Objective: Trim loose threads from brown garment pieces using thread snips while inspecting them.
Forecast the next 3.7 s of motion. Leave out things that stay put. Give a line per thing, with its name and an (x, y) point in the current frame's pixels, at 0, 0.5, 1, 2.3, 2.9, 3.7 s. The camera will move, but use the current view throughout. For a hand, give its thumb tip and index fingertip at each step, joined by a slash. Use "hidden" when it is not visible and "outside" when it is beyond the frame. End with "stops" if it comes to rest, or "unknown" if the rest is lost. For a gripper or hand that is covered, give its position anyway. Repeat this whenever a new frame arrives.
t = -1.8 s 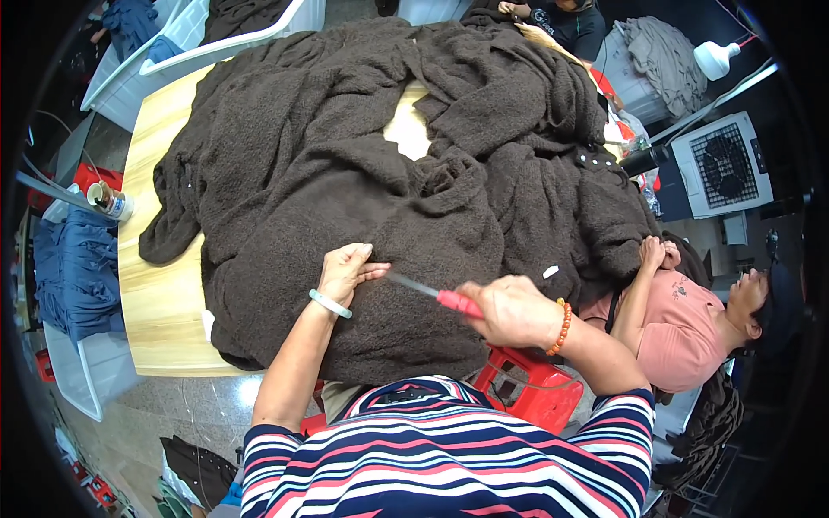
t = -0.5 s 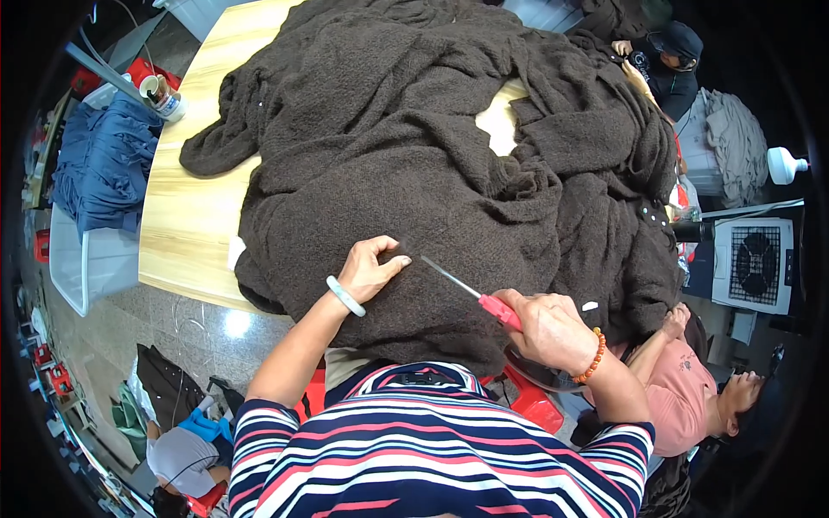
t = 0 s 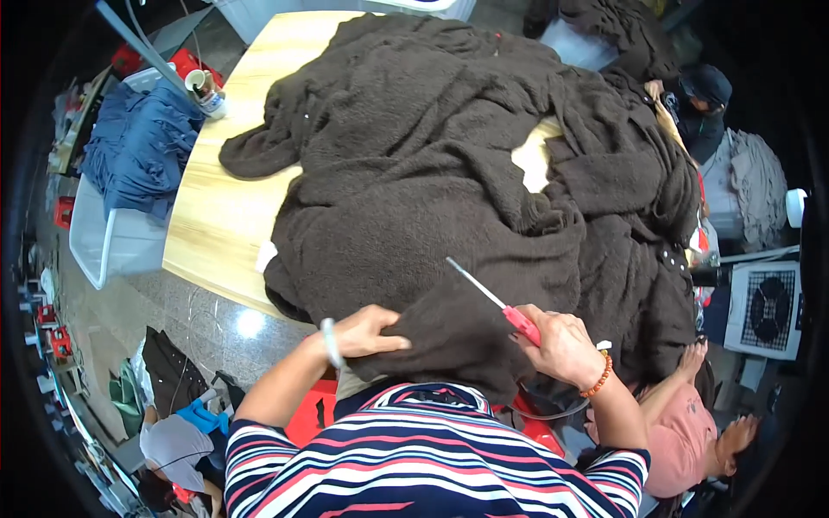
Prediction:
red-handled thread trimming tool: (512, 315) (476, 164) (576, 351) (525, 207) (518, 184) (548, 189)
brown knit cardigan: (427, 278) (426, 264) (420, 280) (484, 273) stops
brown knit cardigan: (402, 110) (402, 110) (402, 110) (430, 110) stops
left hand: (400, 333)/(384, 328) (319, 223)/(295, 187) (315, 332)/(330, 324) (477, 154)/(485, 136) (472, 144)/(476, 141) (488, 129)/(479, 135)
right hand: (519, 336)/(519, 313) (477, 188)/(484, 149) (563, 373)/(566, 365) (533, 225)/(539, 227) (527, 203)/(530, 207) (550, 204)/(553, 206)

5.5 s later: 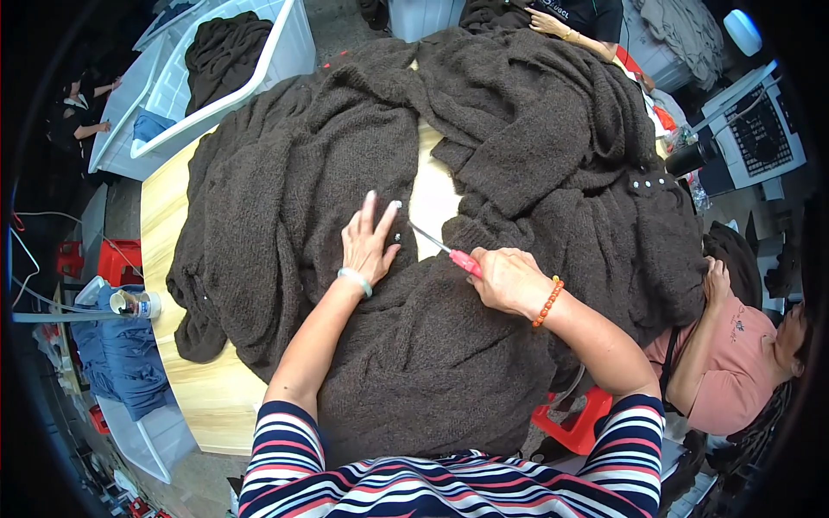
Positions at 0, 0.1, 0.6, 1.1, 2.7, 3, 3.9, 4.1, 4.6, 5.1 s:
red-handled thread trimming tool: (459, 258) (459, 251) (474, 287) (467, 270) (402, 269) (410, 282) (400, 298) (391, 304) (368, 351) (363, 345)
brown knit cardigan: (311, 207) (311, 211) (314, 206) (283, 184) (266, 270) (259, 264) (276, 257) (269, 250) (282, 247) (285, 251)
left hand: (394, 246)/(393, 205) (401, 241)/(401, 211) (344, 297)/(342, 257) (223, 164)/(247, 129) (318, 356)/(314, 346) (235, 266)/(225, 259) (265, 343)/(250, 318) (268, 286)/(261, 267) (291, 295)/(286, 285) (309, 298)/(301, 289)
right hand: (473, 281)/(479, 271) (474, 272)/(481, 266) (492, 308)/(495, 295) (482, 295)/(484, 278) (411, 292)/(413, 275) (420, 302)/(423, 281) (405, 317)/(410, 300) (396, 327)/(400, 305) (384, 366)/(388, 347) (383, 359)/(390, 343)

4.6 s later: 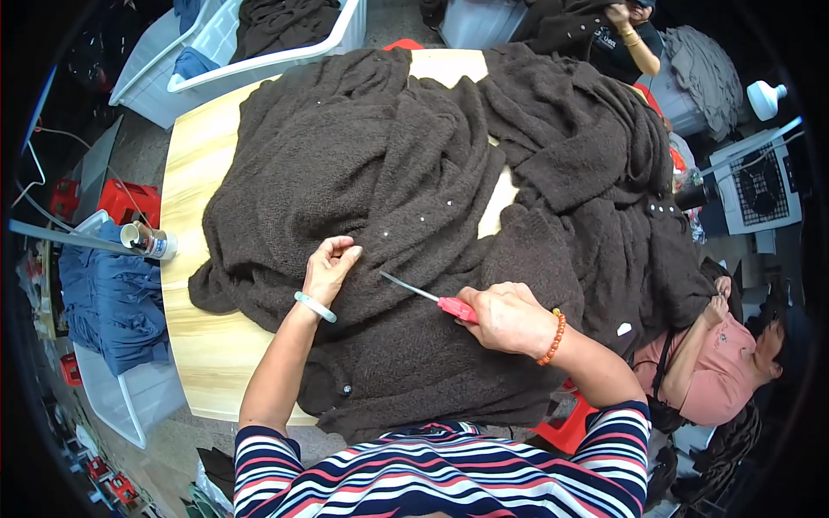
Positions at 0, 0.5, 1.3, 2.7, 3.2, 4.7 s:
red-handled thread trimming tool: (448, 304) (444, 298) (445, 296) (460, 269) (466, 264) (486, 256)
brown knit cardigan: (356, 201) (357, 206) (340, 204) (354, 195) (362, 190) (383, 179)
left hand: (357, 249)/(350, 240) (373, 255)/(365, 245) (360, 247)/(357, 222) (384, 222)/(387, 218) (395, 207)/(396, 202) (414, 197)/(413, 197)
right hand: (464, 319)/(467, 303) (463, 313)/(470, 299) (460, 313)/(465, 295) (477, 286)/(483, 274) (480, 282)/(487, 270) (497, 274)/(505, 267)

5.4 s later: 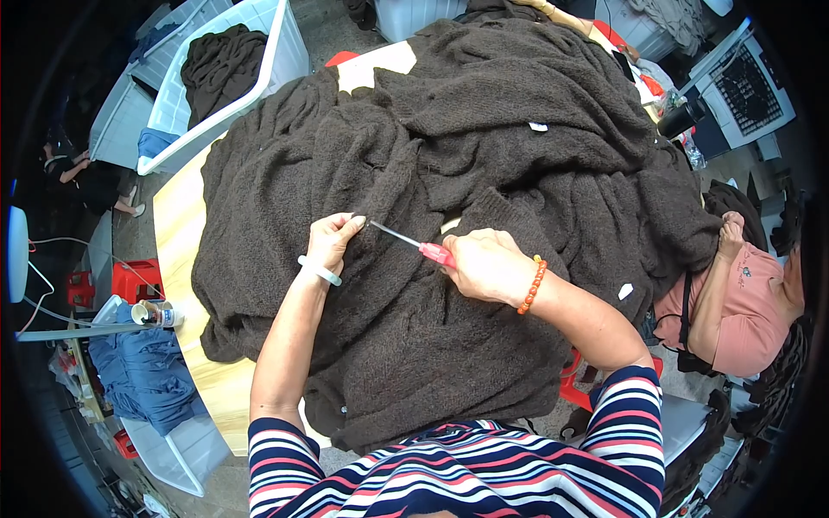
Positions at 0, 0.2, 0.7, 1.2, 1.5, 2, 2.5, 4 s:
red-handled thread trimming tool: (429, 251) (428, 252) (426, 255) (426, 254) (433, 251) (434, 255) (432, 256) (446, 268)
brown knit cardigan: (324, 207) (324, 208) (324, 209) (325, 209) (326, 210) (327, 210) (326, 211) (313, 228)
left hand: (362, 218)/(362, 221) (361, 219)/(360, 223) (360, 219)/(360, 224) (364, 222)/(364, 224) (362, 224)/(360, 222) (366, 228)/(367, 226) (366, 228)/(366, 227) (345, 266)/(345, 254)
right hand: (446, 267)/(455, 258) (446, 266)/(456, 259) (447, 266)/(455, 264) (446, 267)/(455, 263) (451, 265)/(458, 256) (451, 268)/(459, 261) (448, 268)/(457, 260) (459, 280)/(467, 272)

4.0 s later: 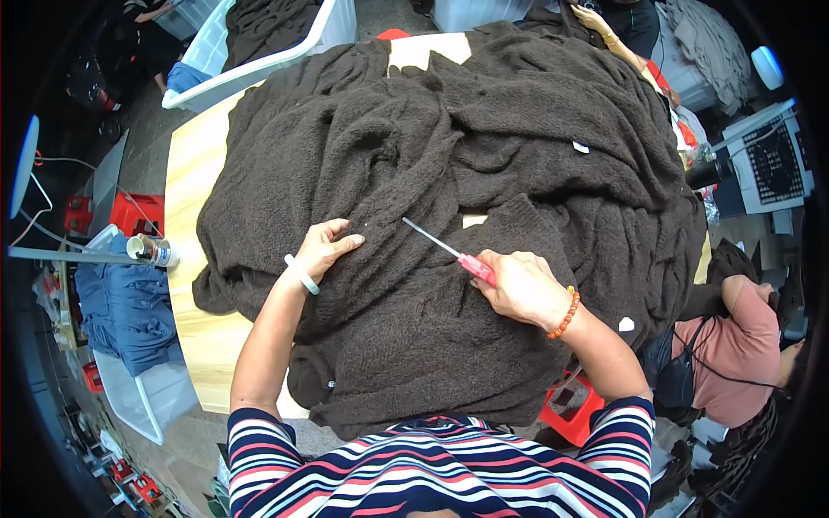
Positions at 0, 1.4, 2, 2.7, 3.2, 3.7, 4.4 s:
red-handled thread trimming tool: (468, 262) (455, 282) (418, 335) (413, 324) (359, 339) (429, 377) (546, 424)
brown knit cardigan: (337, 194) (347, 192) (303, 223) (304, 224) (123, 342) hidden (441, 334)
left hand: (362, 239)/(363, 227) (345, 265)/(333, 253) (327, 282)/(328, 277) (242, 278)/(241, 276) (175, 283)/(168, 276) unknown
right hand: (478, 276)/(487, 270) (473, 302)/(482, 288) (440, 352)/(443, 334) (420, 344)/(425, 324) (377, 351)/(380, 330) (424, 237)/(411, 171) (557, 436)/(535, 411)

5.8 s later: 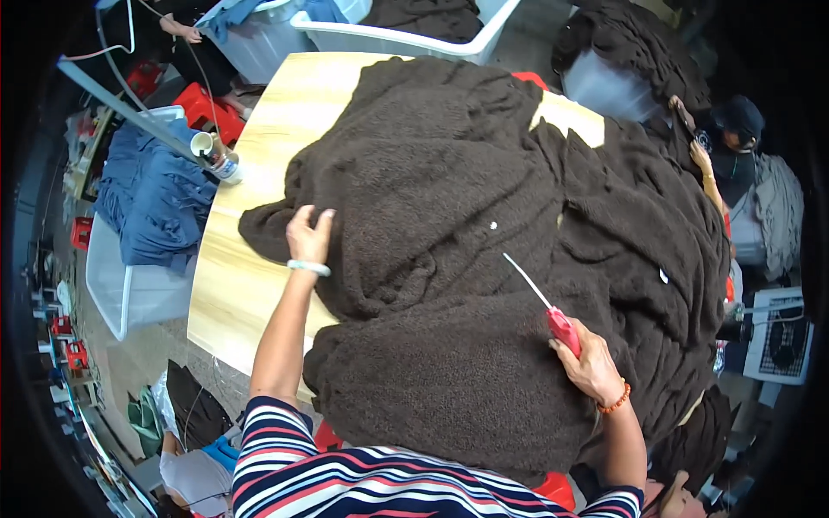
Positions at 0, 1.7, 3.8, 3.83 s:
red-handled thread trimming tool: (556, 319) (614, 232) (585, 476) (592, 472)
brown knit cardigan: (421, 220) (503, 251) (550, 330) (548, 333)
left hand: (340, 217)/(321, 208) (439, 286)/(429, 260) (523, 406)/(532, 392) (521, 407)/(530, 389)
right hand: (557, 342)/(559, 317) (600, 247)/(603, 242) (594, 494)/(596, 469) (597, 491)/(600, 466)

